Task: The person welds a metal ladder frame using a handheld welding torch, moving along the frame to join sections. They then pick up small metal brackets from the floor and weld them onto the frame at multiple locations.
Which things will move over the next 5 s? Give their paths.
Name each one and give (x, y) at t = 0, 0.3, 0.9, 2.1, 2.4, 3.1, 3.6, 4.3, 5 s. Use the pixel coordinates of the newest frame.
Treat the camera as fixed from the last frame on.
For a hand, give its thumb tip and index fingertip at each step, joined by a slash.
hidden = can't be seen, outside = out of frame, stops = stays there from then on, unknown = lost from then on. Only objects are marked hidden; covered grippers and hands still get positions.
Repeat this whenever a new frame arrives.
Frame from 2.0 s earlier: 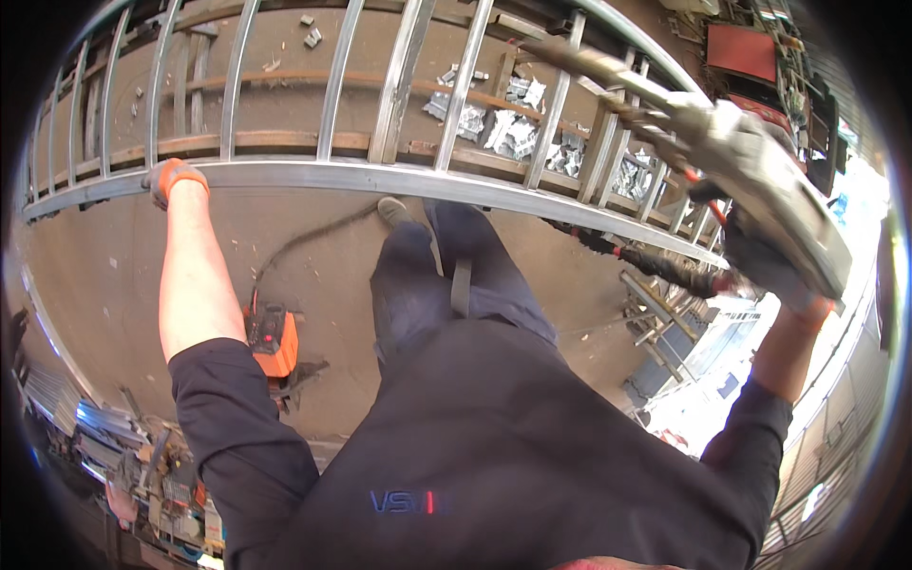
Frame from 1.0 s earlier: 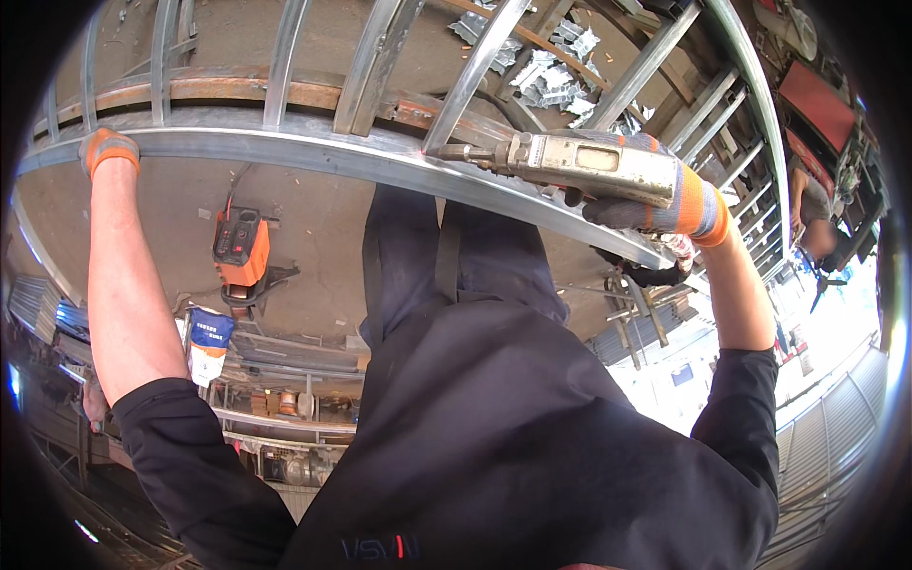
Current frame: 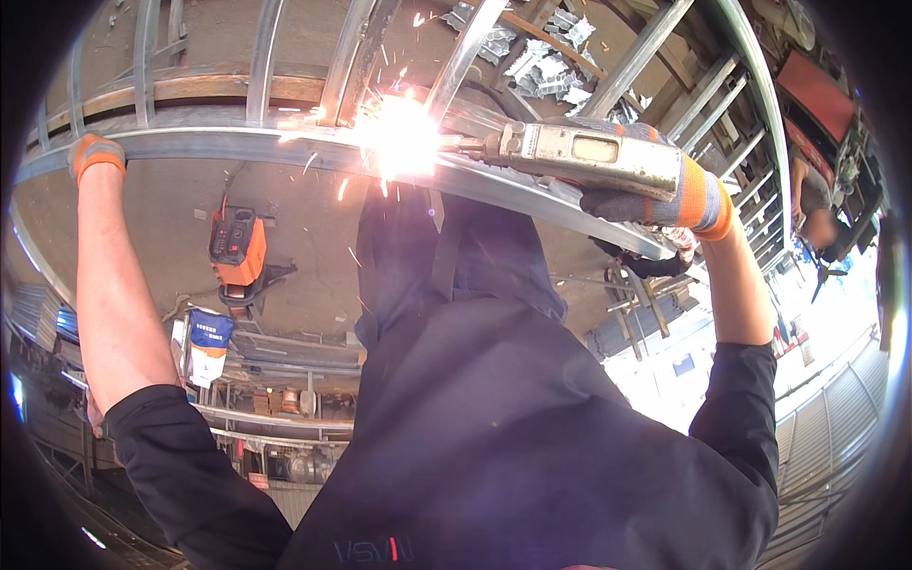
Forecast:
handheld welding torch: (574, 154) (577, 156) (586, 162) (542, 121) (407, 39) (388, 68) (390, 72) (408, 77) (406, 78)
left hand: (103, 150)/(98, 152) (102, 150)/(97, 153) (101, 150)/(95, 154) (125, 144)/(117, 147) (131, 143)/(111, 144) (132, 144)/(111, 147) (130, 142)/(112, 147) (127, 147)/(115, 152) (135, 111)/(125, 123)
right hand: (594, 211)/(568, 166) (595, 215)/(574, 172) (605, 218)/(578, 171) (565, 227)/(523, 144) (447, 130)/(389, 61) (430, 144)/(368, 78) (433, 140)/(377, 83) (445, 153)/(391, 90) (440, 190)/(380, 84)

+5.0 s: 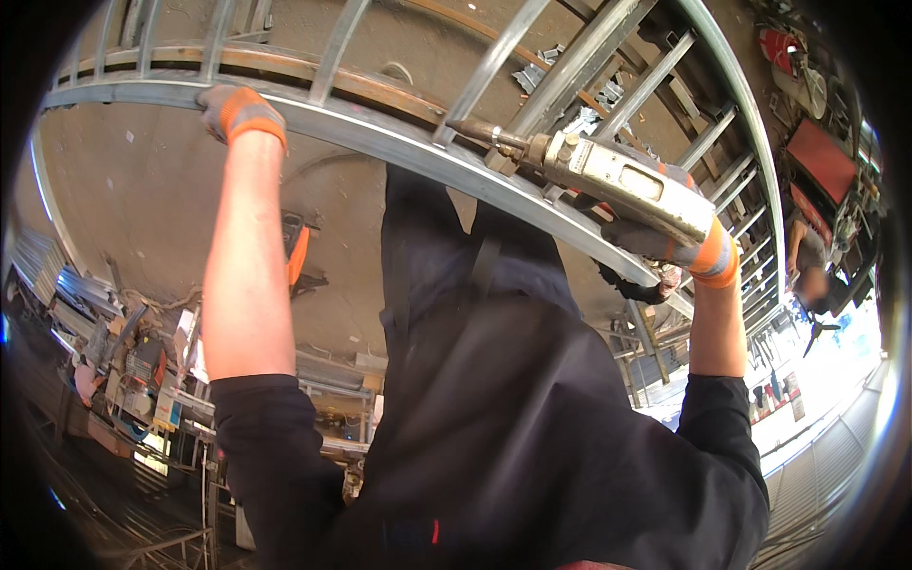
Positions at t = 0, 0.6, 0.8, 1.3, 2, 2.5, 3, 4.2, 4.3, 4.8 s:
handheld welding torch: (606, 175) (428, 88) (431, 89) (435, 86) (437, 87) (443, 91) (458, 93) (256, 31) (259, 32) (265, 33)
left hand: (254, 84)/(235, 92) (137, 105)/(131, 102) (131, 113)/(130, 109) (130, 113)/(127, 108) (131, 105)/(127, 107) (130, 106)/(125, 109) (131, 103)/(126, 108) (157, 99)/(146, 104) (156, 99)/(146, 105) (153, 90)/(138, 95)
right hand: (609, 240)/(591, 173) (455, 151)/(422, 104) (451, 151)/(427, 102) (460, 144)/(425, 92) (458, 150)/(427, 96) (458, 147)/(436, 100) (482, 149)/(444, 99) (264, 72)/(255, 48) (267, 72)/(256, 47) (274, 70)/(261, 48)

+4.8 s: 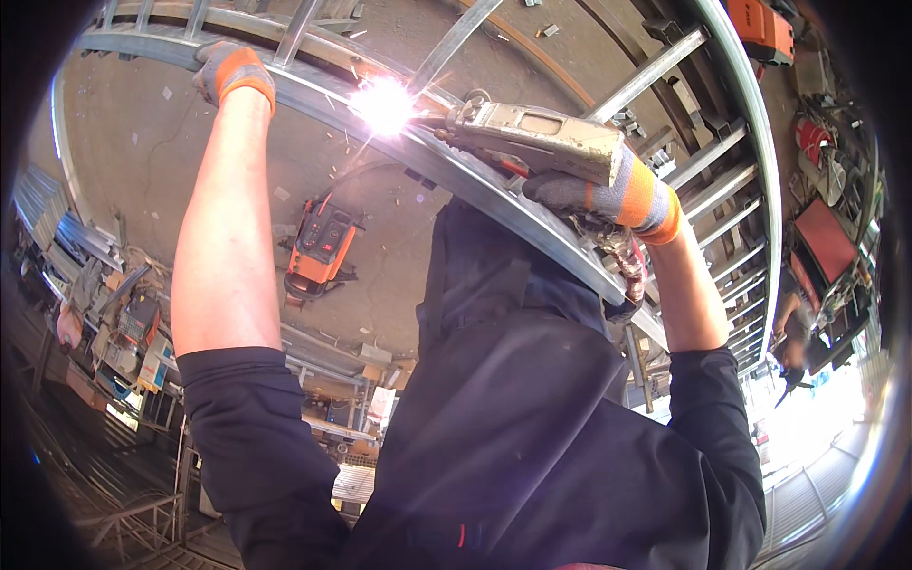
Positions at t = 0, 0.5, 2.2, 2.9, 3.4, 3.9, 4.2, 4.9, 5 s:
handheld welding torch: (527, 137) (529, 135) outside (389, 35) (384, 40) (388, 43) (391, 44) (404, 52) (404, 52)
left hand: (247, 66)/(224, 65) (244, 77)/(227, 74) (153, 32)/(151, 35) (133, 64)/(136, 59) stops
right hand: (543, 196)/(511, 145) (541, 201)/(514, 137) (410, 82)/outside (397, 98)/(381, 47) (392, 98)/(372, 50) (396, 106)/(373, 53) (399, 107)/(374, 54) (412, 118)/(389, 52) (413, 119)/(388, 54)

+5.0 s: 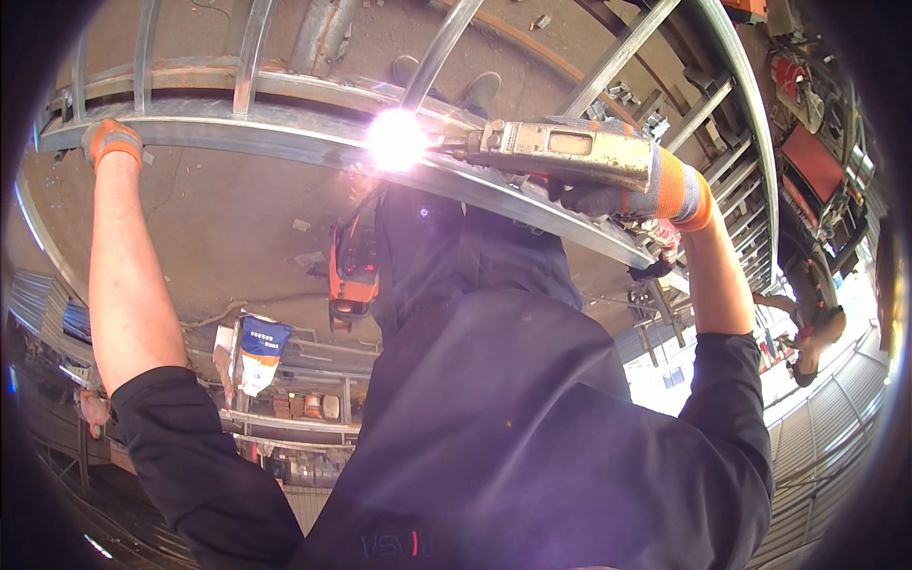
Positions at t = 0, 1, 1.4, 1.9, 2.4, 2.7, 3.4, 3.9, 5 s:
handheld welding torch: (553, 150) (343, 61) (375, 60) (388, 50) (393, 48) (395, 50) (332, 106) (161, 15) (181, 59)
left hand: (121, 142)/(119, 143) (147, 141)/(133, 138) (137, 100)/(138, 114) (105, 121)/(130, 116) (100, 124)/(126, 116) (103, 120)/(128, 114) (126, 114)/(148, 106) (87, 114)/(90, 123) (54, 142)/(67, 146)
right hand: (573, 214)/(538, 150) (380, 121)/(339, 71) (412, 115)/(398, 92) (438, 98)/(437, 94) (441, 97)/(438, 92) (448, 102)/(439, 96) (356, 197)/(318, 101) (172, 129)/(157, 50) (185, 105)/(181, 73)

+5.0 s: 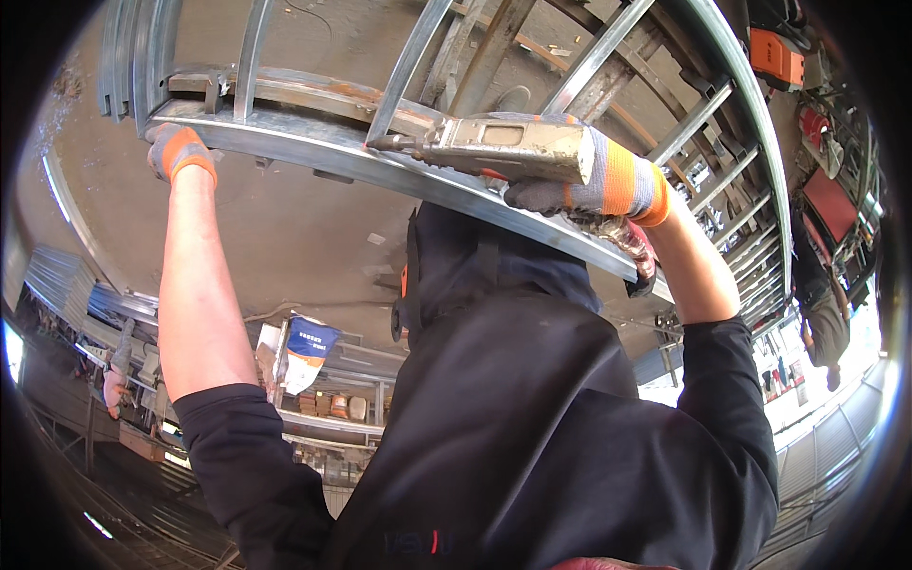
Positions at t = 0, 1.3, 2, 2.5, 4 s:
handheld welding torch: (493, 145) (501, 149) (588, 216) (510, 139) (319, 80)
left hand: (160, 129)/(174, 137) (166, 126)/(173, 138) (170, 129)/(176, 135) (179, 119)/(190, 128) (183, 117)/(193, 126)
right hand: (516, 202)/(485, 155) (526, 209)/(497, 161) (582, 271)/(573, 194) (518, 212)/(494, 142) (341, 134)/(325, 102)

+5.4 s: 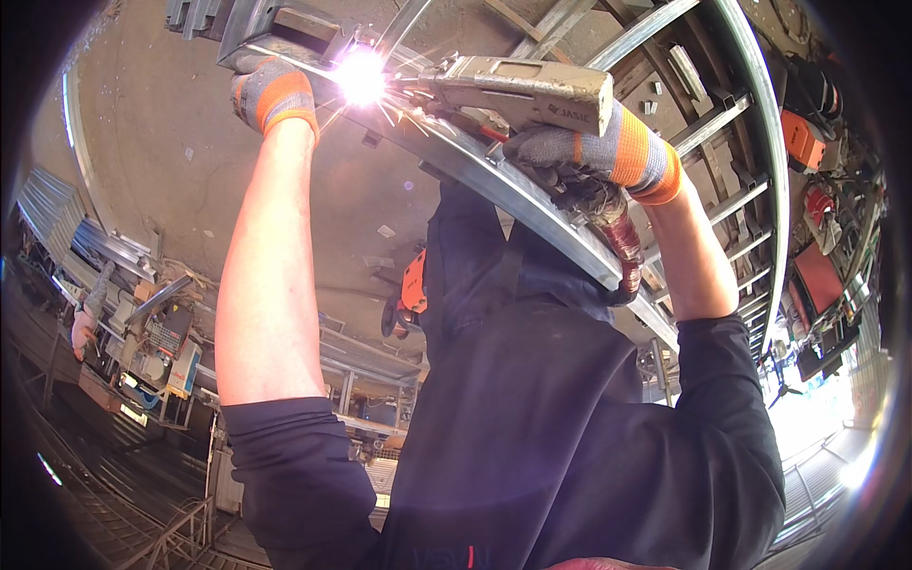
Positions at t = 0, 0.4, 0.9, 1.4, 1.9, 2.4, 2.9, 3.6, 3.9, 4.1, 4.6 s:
handheld welding torch: (506, 90) (507, 91) (590, 128) (618, 208) (612, 212) (608, 211) (607, 213) (649, 280) (595, 371) (585, 374) (574, 356)
left hand: (278, 69)/(269, 82) (269, 64)/(269, 71) (259, 69)/(256, 79) (249, 82)/(236, 85) (237, 72)/(223, 86) (237, 93)/(222, 88) (243, 90)/(218, 87) (320, 23)/(312, 28) (318, 73)/(324, 64) (372, 151)/(386, 139) (564, 319)/(598, 283)
right hand: (518, 150)/(512, 138) (520, 154)/(511, 139) (600, 195)/(575, 149) (619, 264)/(607, 216) (616, 263)/(603, 210) (611, 259)/(596, 216) (614, 262)/(592, 230) (607, 316)/(620, 278) (554, 369)/(608, 357) (542, 375)/(583, 363) (543, 392)/(590, 369)

